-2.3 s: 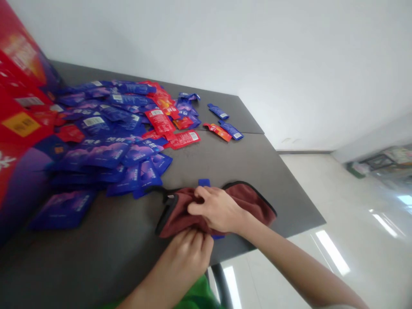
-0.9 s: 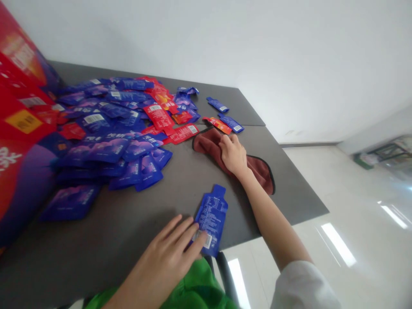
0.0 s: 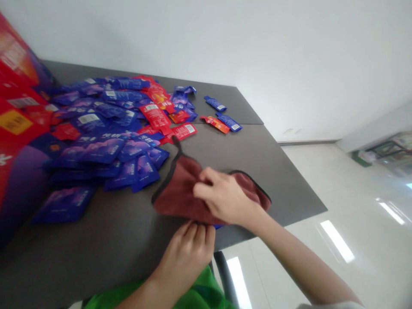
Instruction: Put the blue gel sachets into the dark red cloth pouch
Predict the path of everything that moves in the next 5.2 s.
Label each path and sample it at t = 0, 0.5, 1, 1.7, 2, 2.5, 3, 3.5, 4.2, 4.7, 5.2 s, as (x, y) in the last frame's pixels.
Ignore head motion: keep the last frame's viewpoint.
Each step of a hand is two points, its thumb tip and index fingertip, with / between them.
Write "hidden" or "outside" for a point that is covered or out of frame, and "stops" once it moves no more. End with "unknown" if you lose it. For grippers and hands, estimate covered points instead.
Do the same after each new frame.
dark red cloth pouch: (206, 194) (213, 165) (228, 165) (235, 167) (235, 167) (235, 167) (235, 168) (235, 167) (239, 164) (247, 162) (194, 195)
blue gel sachet: (206, 206) (206, 210) (201, 200) (99, 149) (101, 149) (85, 166) stops
blue gel sachet: hidden hidden hidden hidden hidden hidden hidden hidden (137, 78) (175, 197) (179, 224)
left hand: (199, 236)/(207, 233) (191, 241)/(205, 228) (183, 219)/(187, 222) (103, 196)/(103, 172) (138, 184)/(150, 170) (66, 115)/(64, 93) (110, 139)/(97, 121) (116, 108)/(112, 99) (143, 73)/(130, 82) (178, 182)/(175, 187) (162, 243)/(180, 227)
right hand: (200, 189)/(195, 190) (201, 157)/(198, 158) (208, 150)/(209, 148) (217, 151)/(217, 152) (220, 149)/(218, 152) (219, 149)/(218, 152) (219, 150)/(217, 152) (220, 150)/(217, 152) (227, 146)/(223, 148) (243, 140)/(240, 144) (194, 184)/(191, 186)

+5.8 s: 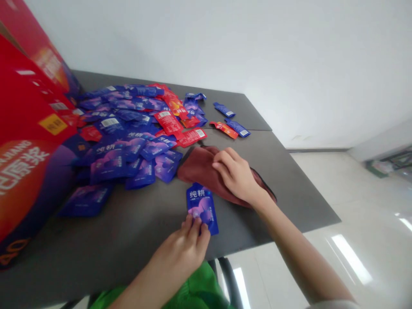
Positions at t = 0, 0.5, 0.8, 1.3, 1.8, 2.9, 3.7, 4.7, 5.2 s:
dark red cloth pouch: (222, 174) (232, 176) (222, 181) (234, 162) (221, 194) (219, 168) (224, 201) (236, 159) (246, 162)
blue gel sachet: (202, 209) (215, 203) (217, 212) (216, 203) (218, 205) (217, 200) (215, 189) (225, 202) (227, 218)
left hand: (194, 234)/(205, 224) (211, 230)/(218, 221) (207, 233)/(215, 227) (208, 228)/(218, 220) (210, 224)/(216, 216) (205, 227)/(216, 221) (206, 225)/(217, 225) (217, 217)/(213, 222) (209, 243)/(221, 233)
right hand: (211, 166)/(210, 164) (213, 173)/(209, 173) (220, 180)/(214, 182) (215, 157)/(212, 157) (208, 196)/(202, 195) (215, 167)/(211, 171) (211, 203)/(206, 204) (225, 147)/(222, 145) (240, 148)/(235, 146)

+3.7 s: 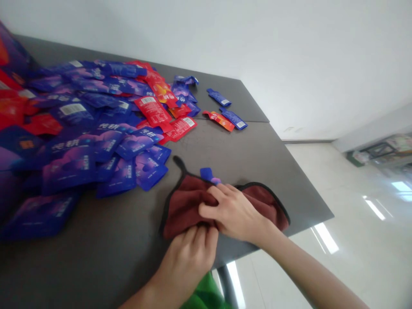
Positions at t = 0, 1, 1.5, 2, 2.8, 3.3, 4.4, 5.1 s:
dark red cloth pouch: (220, 208) (233, 156) (244, 161) (230, 208) (234, 162) (218, 198) (250, 162) (207, 230)
blue gel sachet: (210, 193) (222, 213) (224, 230) (225, 222) (223, 212) (222, 203) (212, 213) (203, 219)
left hand: (199, 237)/(211, 235) (212, 231)/(208, 237) (202, 261)/(217, 247) (210, 247)/(218, 236) (212, 242)/(222, 236) (213, 233)/(222, 232) (204, 229)/(197, 229) (193, 259)/(205, 245)
right hand: (205, 211)/(199, 211) (220, 143)/(217, 140) (239, 144)/(232, 142) (210, 208)/(202, 206) (218, 156)/(211, 151) (207, 202)/(200, 201) (249, 145)/(244, 143) (206, 224)/(201, 219)

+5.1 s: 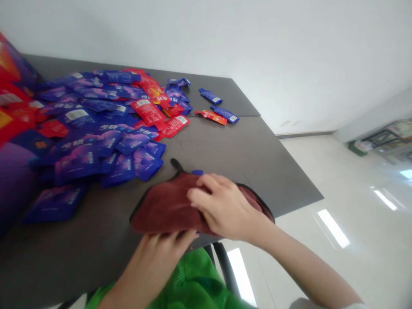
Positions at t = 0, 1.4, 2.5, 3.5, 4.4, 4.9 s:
dark red cloth pouch: (196, 206) (248, 172) (252, 170) (255, 160) (196, 207) (197, 195)
blue gel sachet: (196, 202) (108, 148) stops
blue gel sachet: hidden hidden (185, 93) (210, 191) (202, 204) (205, 219)
left hand: (188, 236)/(199, 225) (79, 144)/(76, 110) (191, 95)/(189, 90) (219, 221)/(221, 201) (186, 242)/(200, 230) (184, 236)/(200, 229)
right hand: (195, 201)/(192, 198) (234, 158)/(231, 158) (240, 161)/(234, 159) (267, 151)/(260, 149) (185, 211)/(176, 207) (199, 193)/(193, 191)

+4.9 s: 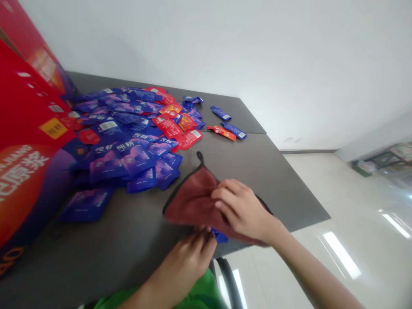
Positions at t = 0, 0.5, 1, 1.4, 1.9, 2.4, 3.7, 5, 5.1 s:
dark red cloth pouch: (212, 206) (225, 177) (227, 169) (216, 197) (217, 209) (253, 179) (236, 204) (243, 185) (252, 179)
blue gel sachet: (217, 230) (211, 212) (216, 218) (215, 219) (217, 219) (191, 167) (227, 197) (228, 204) (232, 186)
left hand: (198, 247)/(212, 240) (206, 246)/(214, 239) (212, 248)/(217, 243) (215, 249)/(218, 241) (216, 245)/(218, 239) (161, 201)/(180, 184) (207, 217)/(213, 219) (223, 223)/(226, 228) (213, 200)/(211, 209)
right hand: (215, 204)/(209, 202) (218, 169)/(213, 171) (216, 164)/(209, 163) (205, 198)/(197, 196) (205, 207)/(199, 206) (249, 164)/(243, 162) (231, 201)/(222, 200) (230, 175)/(224, 172) (246, 159)/(241, 158)

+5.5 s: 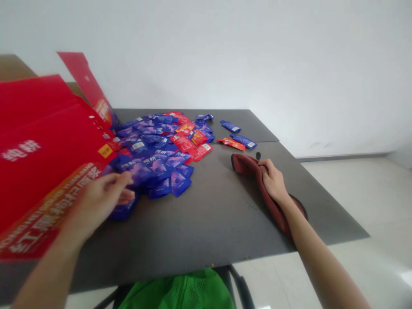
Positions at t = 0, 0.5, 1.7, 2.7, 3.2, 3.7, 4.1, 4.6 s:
dark red cloth pouch: (267, 189) (269, 187) (268, 188) (270, 187) (273, 190) (284, 189) (239, 211) (237, 207)
blue gel sachet: (138, 174) hidden hidden hidden hidden (145, 169) stops
blue gel sachet: hidden hidden hidden (209, 126) (230, 88) (210, 217) (207, 229) (206, 222)
right hand: (263, 167)/(257, 167) (265, 166)/(260, 166) (266, 172)/(259, 169) (266, 172)/(259, 170) (268, 170)/(262, 168) (290, 168)/(283, 164) (246, 196)/(235, 194) (227, 187)/(221, 187)

